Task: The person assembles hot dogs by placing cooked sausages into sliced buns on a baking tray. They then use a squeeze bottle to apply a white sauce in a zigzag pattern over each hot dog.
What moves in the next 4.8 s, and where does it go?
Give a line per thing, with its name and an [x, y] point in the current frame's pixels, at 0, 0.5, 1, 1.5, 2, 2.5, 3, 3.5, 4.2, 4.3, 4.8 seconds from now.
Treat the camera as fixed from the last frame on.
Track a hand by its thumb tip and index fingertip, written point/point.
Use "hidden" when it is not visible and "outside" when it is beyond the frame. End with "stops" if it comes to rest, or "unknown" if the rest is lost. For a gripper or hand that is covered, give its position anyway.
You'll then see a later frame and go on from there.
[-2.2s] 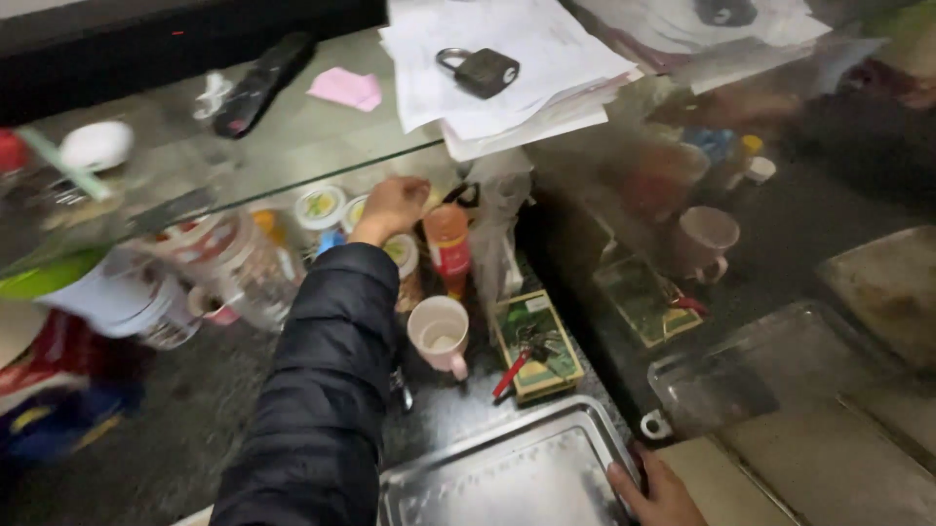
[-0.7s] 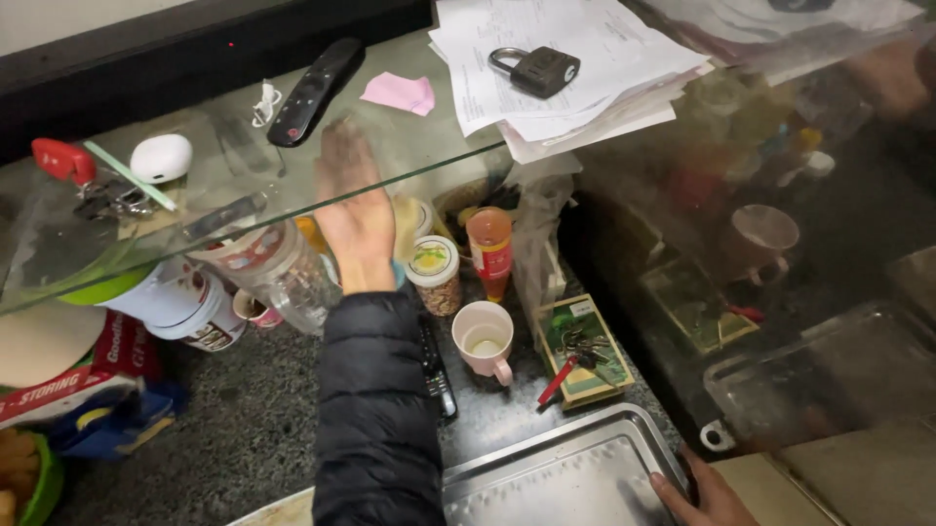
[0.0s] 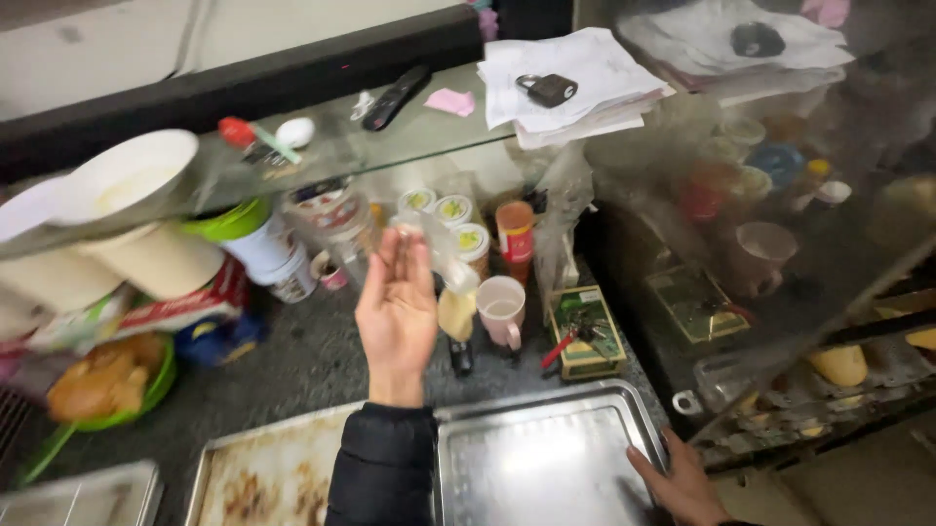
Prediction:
piping bag of white sauce: [455, 297] outside outside outside outside outside outside outside outside outside outside
left hand: [374, 258]/[392, 235] outside/[483, 494] outside outside outside outside outside outside outside outside outside
right hand: [632, 444]/[665, 430] outside/[523, 464] outside outside outside outside outside outside outside outside outside

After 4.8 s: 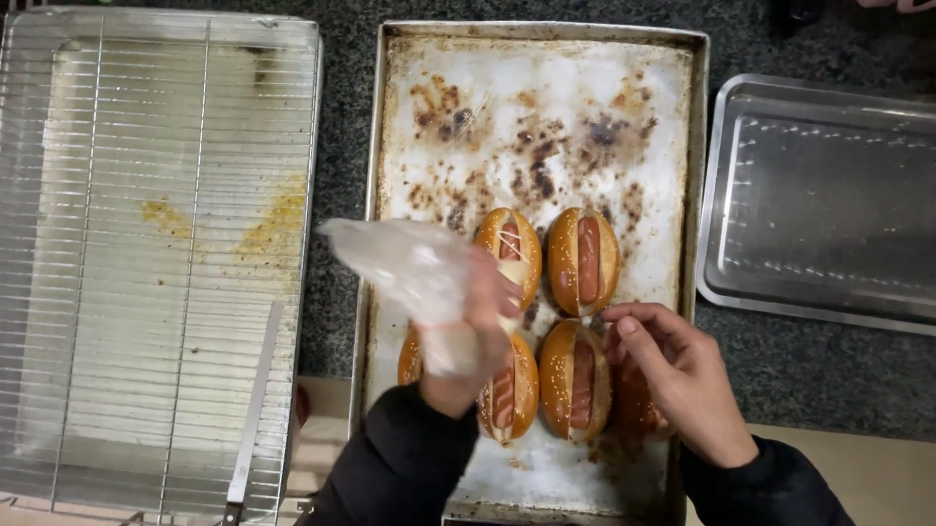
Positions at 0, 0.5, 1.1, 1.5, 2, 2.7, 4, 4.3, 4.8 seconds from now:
piping bag of white sauce: [456, 292] [413, 320] [430, 304] [551, 269] [532, 284] [489, 329] [287, 470] [310, 488] [294, 524]
left hand: [475, 283]/[471, 256] [410, 330]/[455, 327] [388, 260]/[453, 294] [581, 234]/[589, 281] [550, 268]/[554, 260] [483, 296]/[528, 323] [323, 459]/[358, 474] [340, 470]/[380, 489] [296, 513]/[355, 517]
right hand: [623, 323]/[602, 322] [623, 328]/[602, 325] [653, 336]/[630, 329] [688, 340]/[660, 334] [689, 343]/[661, 336] [683, 361]/[657, 353] [530, 394]/[517, 376] [517, 402]/[505, 382] [521, 404]/[508, 385]

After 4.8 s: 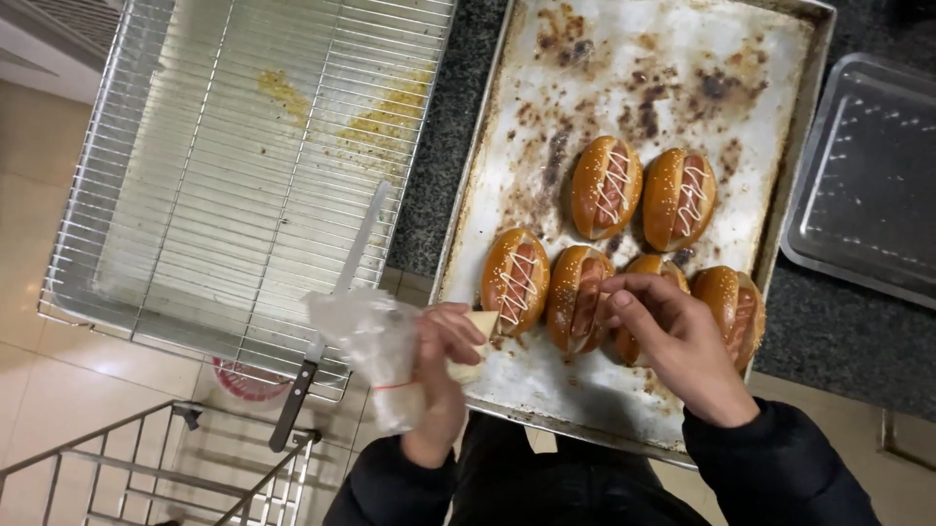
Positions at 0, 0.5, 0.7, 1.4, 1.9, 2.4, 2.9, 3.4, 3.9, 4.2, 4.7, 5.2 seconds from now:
piping bag of white sauce: [415, 348] [516, 318] [537, 309] [530, 348] [504, 376] [588, 356] [640, 322] [619, 341] [608, 386] [580, 372] [741, 343] [713, 353]
left hand: [426, 333]/[464, 359] [523, 341]/[560, 343] [571, 295]/[587, 339] [551, 341]/[571, 370] [524, 355]/[554, 387] [582, 363]/[617, 371] [674, 303]/[678, 343] [642, 318]/[657, 361] [639, 404]/[656, 407] [587, 368]/[615, 375] [783, 330]/[778, 372] [757, 337]/[755, 374]
right hand: [619, 301]/[601, 290] [683, 312]/[661, 303] [697, 318]/[674, 309] [701, 319]/[676, 310] [701, 326]/[673, 320] [752, 338]/[718, 330] [774, 344]/[745, 331] [769, 346]/[740, 334] [769, 360]/[736, 347] [777, 364]/[742, 350] [822, 362]/[793, 350] [826, 363]/[796, 351]

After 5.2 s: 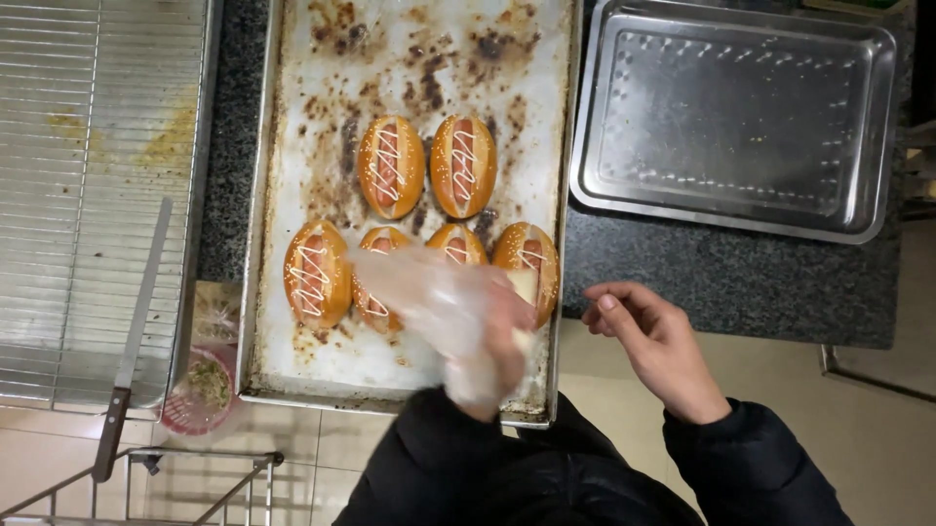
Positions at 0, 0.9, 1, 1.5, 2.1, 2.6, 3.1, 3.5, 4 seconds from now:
piping bag of white sauce: [468, 310] [442, 350] [424, 346] [366, 384] [333, 465] [318, 522] [520, 490] [743, 303] [676, 242]
left hand: [499, 286]/[520, 323] [477, 342]/[500, 363] [446, 320]/[481, 341] [243, 340]/[306, 378] [206, 410]/[275, 463] [254, 458]/[320, 498] [492, 398]/[544, 370] [721, 430]/[698, 368] outside/[445, 491]
right hand: [601, 299]/[587, 292] [596, 307]/[579, 301] [594, 305]/[580, 298] [558, 322]/[545, 307] [497, 377]/[490, 369] [450, 435]/[440, 447] [506, 518]/[511, 410] [713, 334]/[729, 273] [619, 287]/[606, 241]

